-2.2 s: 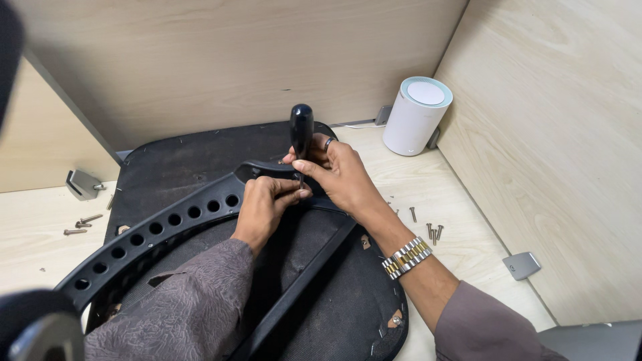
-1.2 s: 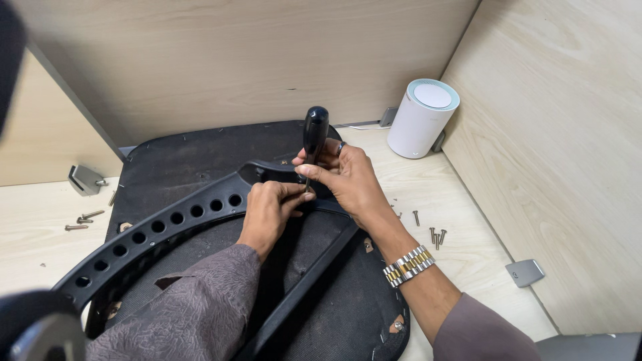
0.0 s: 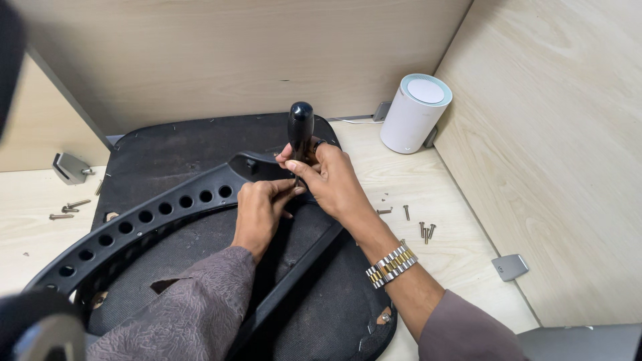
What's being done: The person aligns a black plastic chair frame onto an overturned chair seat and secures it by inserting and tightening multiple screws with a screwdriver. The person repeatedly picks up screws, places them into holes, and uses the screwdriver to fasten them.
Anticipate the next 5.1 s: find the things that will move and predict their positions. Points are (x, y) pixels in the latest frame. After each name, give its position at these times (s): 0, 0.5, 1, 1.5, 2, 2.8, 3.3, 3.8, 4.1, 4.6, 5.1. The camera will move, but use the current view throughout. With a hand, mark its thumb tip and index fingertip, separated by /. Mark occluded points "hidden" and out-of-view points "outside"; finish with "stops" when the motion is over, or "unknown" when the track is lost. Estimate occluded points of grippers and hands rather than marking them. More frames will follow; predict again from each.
black-handled screwdriver: (300, 145) (302, 142) (304, 142) (303, 143) (304, 152) (308, 144) (307, 142) (295, 202) (277, 224) (274, 216) (277, 235)
left hand: (300, 187)/(299, 177) (299, 187)/(299, 176) (298, 187)/(298, 176) (297, 186)/(297, 177) (295, 187)/(299, 177) (298, 187)/(299, 176) (296, 187)/(296, 175) (219, 215)/(219, 208) (210, 208)/(215, 212) (219, 202)/(222, 209) (216, 205)/(215, 212)
right hand: (289, 161)/(285, 156) (289, 157)/(288, 151) (289, 157)/(288, 153) (288, 156)/(290, 150) (287, 164)/(287, 157) (296, 160)/(294, 149) (293, 155)/(299, 146) (289, 195)/(297, 201) (271, 231)/(287, 232) (270, 230)/(281, 212) (289, 210)/(292, 199)

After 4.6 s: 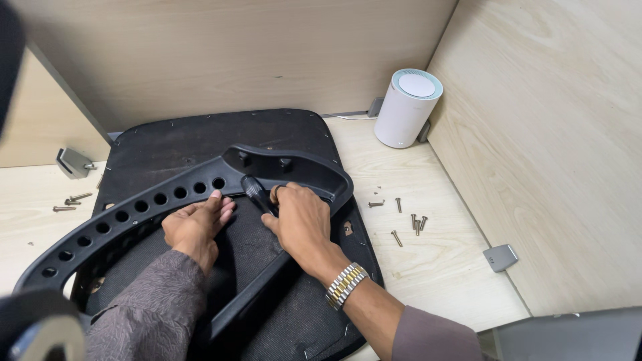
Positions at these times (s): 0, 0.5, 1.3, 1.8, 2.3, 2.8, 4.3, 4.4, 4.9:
black-handled screwdriver: (267, 208) (273, 229) stops
tiny screw: (376, 193) (376, 193) (376, 193) (376, 193) (373, 191) (372, 186) (358, 166) (357, 163) (340, 142)
left hand: (215, 195)/(219, 201) (212, 196)/(211, 204) (225, 213)/(214, 226) (220, 211)/(214, 220) (223, 205)/(217, 217) stops
right hand: (263, 220)/(274, 204) (280, 201)/(284, 191) (384, 194)/(380, 187) (379, 197)/(379, 192) (374, 193)/(376, 192) (375, 185)/(377, 188) (364, 164)/(362, 165) (362, 162)/(360, 162) (345, 143)/(345, 141)

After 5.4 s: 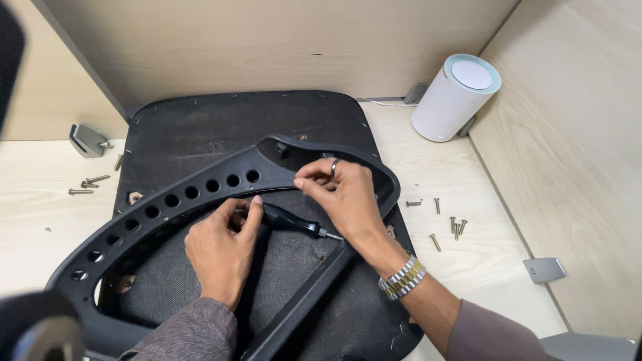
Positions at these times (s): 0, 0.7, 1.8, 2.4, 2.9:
tiny screw: (296, 182) (319, 179) (241, 240) (241, 242) (158, 262)
left hand: (257, 201)/(248, 212) (255, 208)/(247, 213) (234, 232)/(236, 232) (206, 240)/(206, 236) outside
right hand: (298, 182)/(297, 174) (322, 179)/(322, 175) (244, 241)/(244, 235) (244, 244)/(243, 237) (164, 265)/(161, 256)

